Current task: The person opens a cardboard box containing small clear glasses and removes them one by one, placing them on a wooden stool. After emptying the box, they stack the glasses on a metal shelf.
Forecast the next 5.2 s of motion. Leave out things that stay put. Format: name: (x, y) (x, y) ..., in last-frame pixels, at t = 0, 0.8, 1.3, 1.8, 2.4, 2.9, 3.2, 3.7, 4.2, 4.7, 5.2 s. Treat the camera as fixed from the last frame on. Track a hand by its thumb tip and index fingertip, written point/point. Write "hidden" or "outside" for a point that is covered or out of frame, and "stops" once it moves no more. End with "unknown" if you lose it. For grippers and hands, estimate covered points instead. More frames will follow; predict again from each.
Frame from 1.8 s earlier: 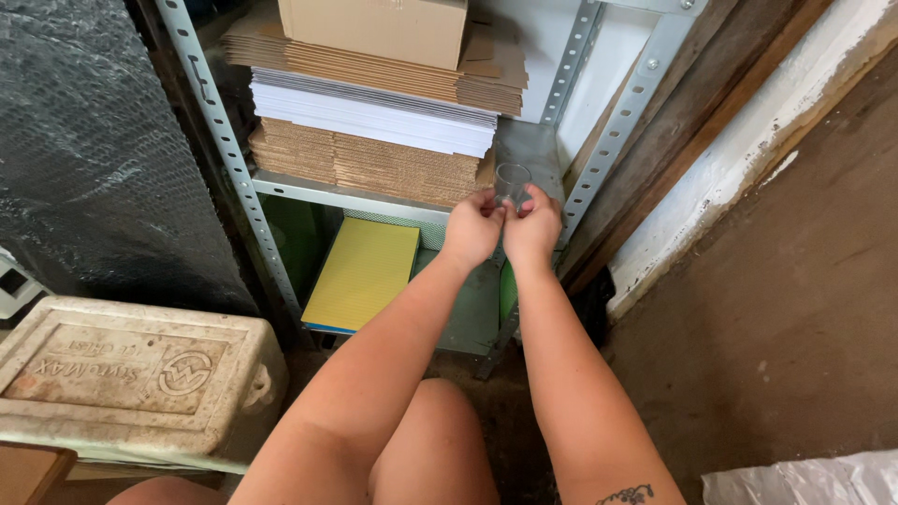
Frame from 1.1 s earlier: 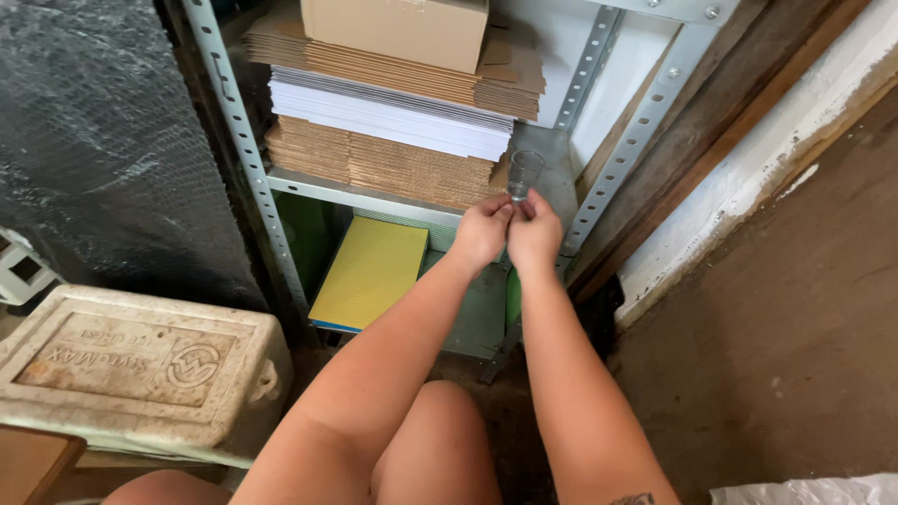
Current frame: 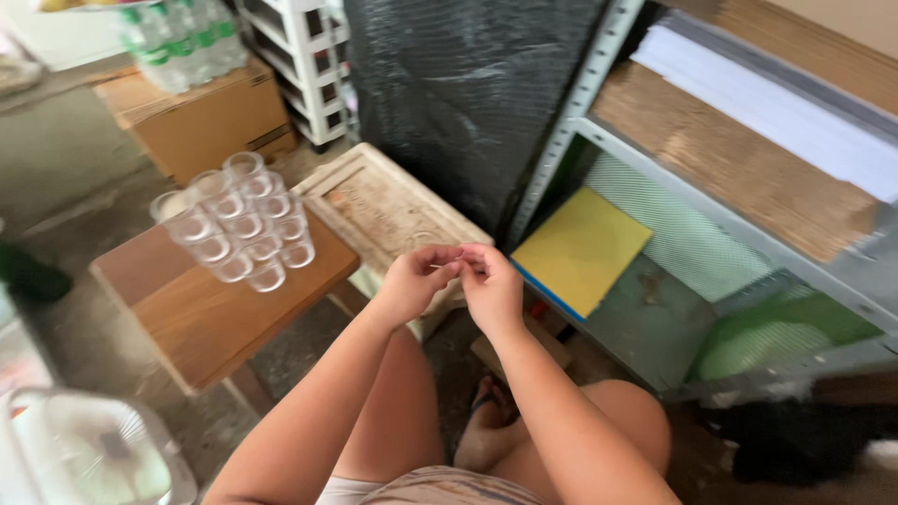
small clear glass: (265, 272) (265, 272) (265, 272) (265, 272) (265, 272) (265, 272) (267, 283) (278, 270) (454, 209) (687, 218) (865, 257)
left hand: (458, 265)/(461, 251) (250, 299)/(224, 291) (251, 305)/(220, 285) (256, 305)/(228, 280) (256, 303)/(232, 283) (253, 302)/(225, 275) (256, 304)/(228, 281) (273, 294)/(243, 271) (447, 238)/(429, 207) (684, 247)/(674, 210) (870, 278)/(858, 245)
right hand: (460, 262)/(461, 247) (272, 305)/(280, 274) (272, 318)/(274, 272) (275, 317)/(275, 268) (274, 316)/(276, 271) (276, 304)/(278, 276) (273, 300)/(276, 276) (280, 288)/(288, 265) (454, 236)/(470, 203) (683, 248)/(719, 225) (853, 273)/(897, 272)

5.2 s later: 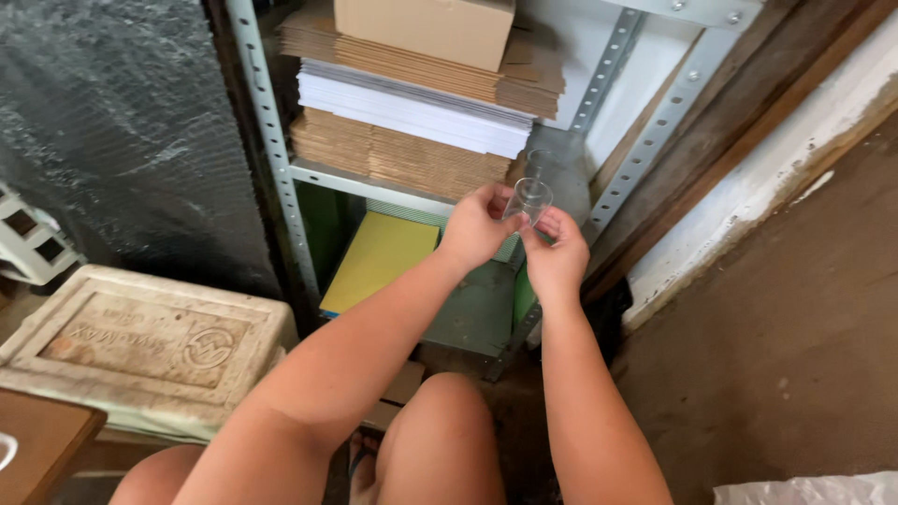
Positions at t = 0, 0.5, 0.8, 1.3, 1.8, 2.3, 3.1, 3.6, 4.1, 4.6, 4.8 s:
small clear glass: (528, 203) (538, 195) (538, 191) (542, 188) (546, 183) (537, 183) (537, 183) hidden hidden hidden hidden
left hand: (525, 221)/(511, 199) (542, 211)/(528, 195) (539, 207)/(525, 199) (549, 172)/(545, 200) (551, 172)/(551, 208) (560, 182)/(555, 202) (391, 276)/(384, 265) (207, 365)/(208, 352) (7, 485)/(14, 468) outside outside
right hand: (522, 219)/(544, 207) (535, 208)/(554, 201) (532, 207)/(551, 200) (533, 201)/(553, 193) (535, 198)/(555, 188) (545, 199)/(573, 184) (382, 269)/(374, 258) (207, 355)/(192, 346) (3, 473)/outside outside outside

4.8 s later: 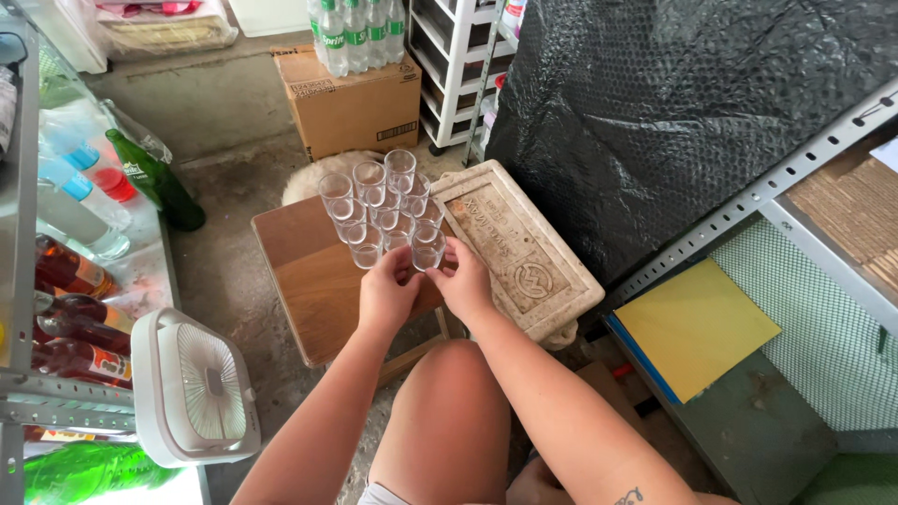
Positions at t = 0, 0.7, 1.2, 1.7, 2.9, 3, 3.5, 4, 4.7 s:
small clear glass: (427, 254) (428, 253) (427, 255) (428, 255) (437, 256) (451, 256) (680, 277) outside outside
left hand: (422, 276)/(408, 249) (424, 268)/(413, 246) (426, 269)/(413, 248) (425, 269)/(414, 250) (438, 273)/(424, 246) (450, 273)/(437, 245) (678, 304)/(666, 267) outside outside
right hand: (426, 271)/(445, 239) (433, 268)/(443, 238) (432, 270)/(444, 239) (432, 270)/(443, 240) (440, 272)/(453, 243) (453, 272)/(466, 244) (660, 298)/(699, 275) outside outside

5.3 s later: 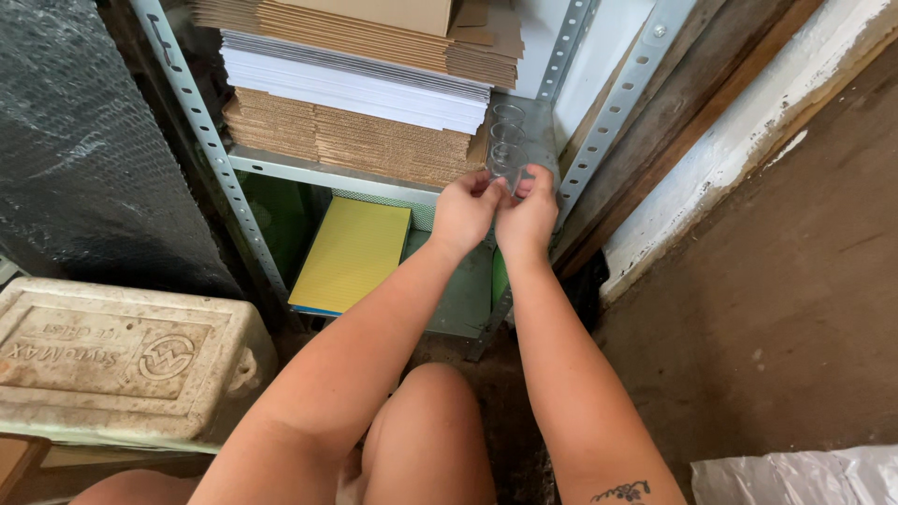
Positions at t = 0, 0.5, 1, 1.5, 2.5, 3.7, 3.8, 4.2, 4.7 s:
left hand: (503, 181)/(491, 178) (503, 167)/(502, 172) (496, 167)/(501, 178) (404, 233)/(405, 217) outside outside outside outside outside
right hand: (503, 181)/(529, 169) (497, 170)/(527, 162) (501, 181)/(530, 166) (402, 231)/(404, 225) (20, 432)/(9, 427) outside outside outside outside

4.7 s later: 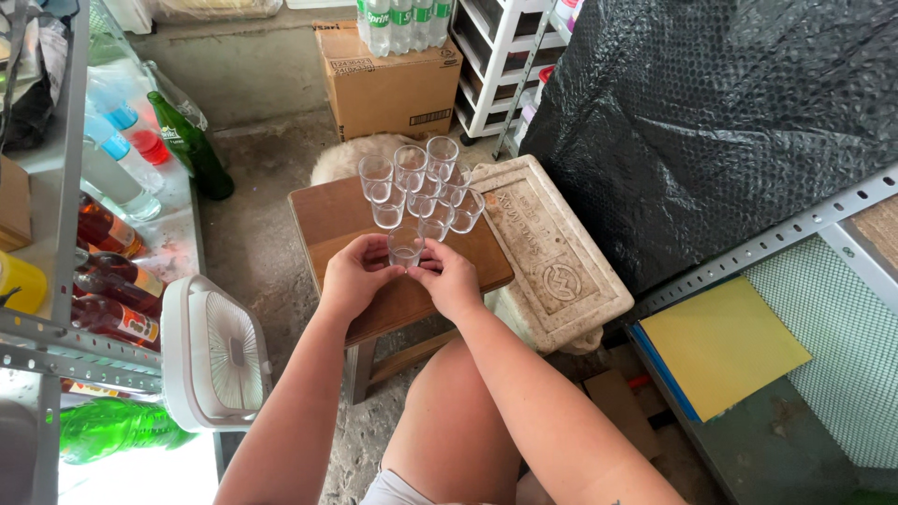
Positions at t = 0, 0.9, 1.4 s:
small clear glass: (406, 250) (418, 257) (620, 266)
left hand: (404, 272)/(389, 242) (417, 282)/(404, 247) (596, 289)/(587, 248)
right hand: (408, 270)/(418, 238) (420, 278)/(433, 245) (589, 286)/(618, 252)

